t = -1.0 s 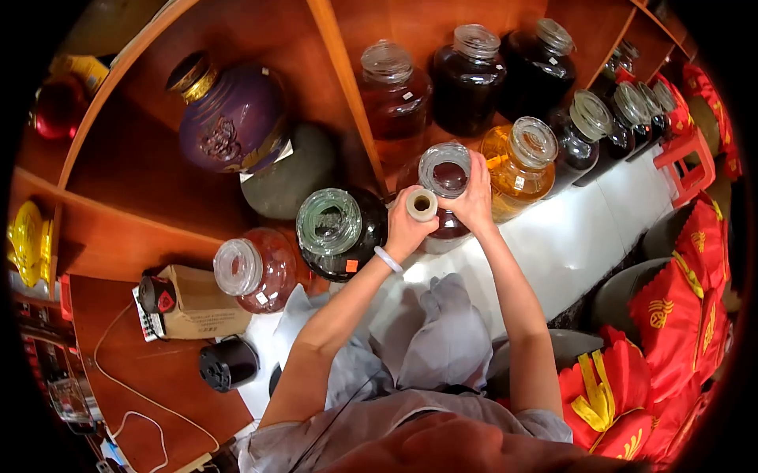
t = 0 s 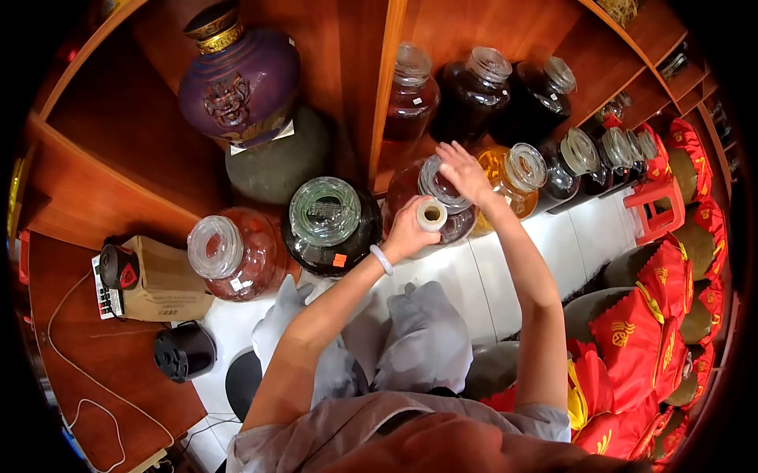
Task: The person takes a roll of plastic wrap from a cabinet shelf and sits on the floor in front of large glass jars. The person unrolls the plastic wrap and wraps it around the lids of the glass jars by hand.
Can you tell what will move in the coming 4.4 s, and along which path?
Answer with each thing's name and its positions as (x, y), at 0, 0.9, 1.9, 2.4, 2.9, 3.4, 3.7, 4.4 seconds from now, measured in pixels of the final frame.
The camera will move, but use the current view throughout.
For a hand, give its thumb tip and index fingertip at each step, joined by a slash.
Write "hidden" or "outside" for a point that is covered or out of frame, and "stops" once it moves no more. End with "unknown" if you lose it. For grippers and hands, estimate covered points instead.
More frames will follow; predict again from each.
roll of plastic wrap: (431, 215) (438, 217) (444, 219) (481, 274) (381, 259) (388, 270) (405, 244) (424, 206)
left hand: (437, 232)/(434, 204) (443, 228)/(429, 202) (453, 241)/(446, 211) (478, 295)/(484, 259) (374, 269)/(387, 243) (381, 277)/(394, 255) (403, 250)/(410, 224) (424, 210)/(429, 190)
right hand: (444, 169)/(445, 147) (445, 206)/(433, 172) (435, 210)/(425, 198) (440, 216)/(435, 210) (429, 209)/(416, 189) (475, 170)/(466, 164) (470, 187)/(481, 171) (472, 187)/(482, 179)

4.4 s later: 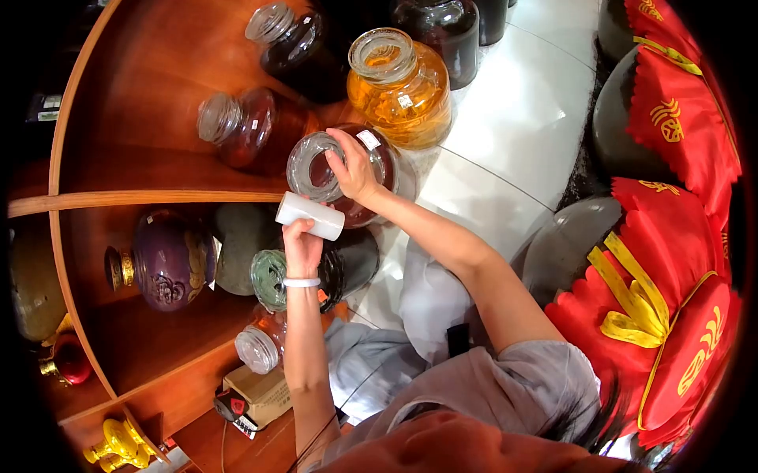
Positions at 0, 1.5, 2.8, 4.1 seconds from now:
roll of plastic wrap: (310, 216) (284, 204) (262, 234) (312, 309)
left hand: (309, 224)/(305, 197) (279, 212)/(290, 183) (260, 243)/(263, 206) (307, 325)/(303, 283)
right hand: (327, 156)/(333, 133) (318, 177)/(344, 143) (385, 127)/(383, 115) (311, 292)/(311, 288)

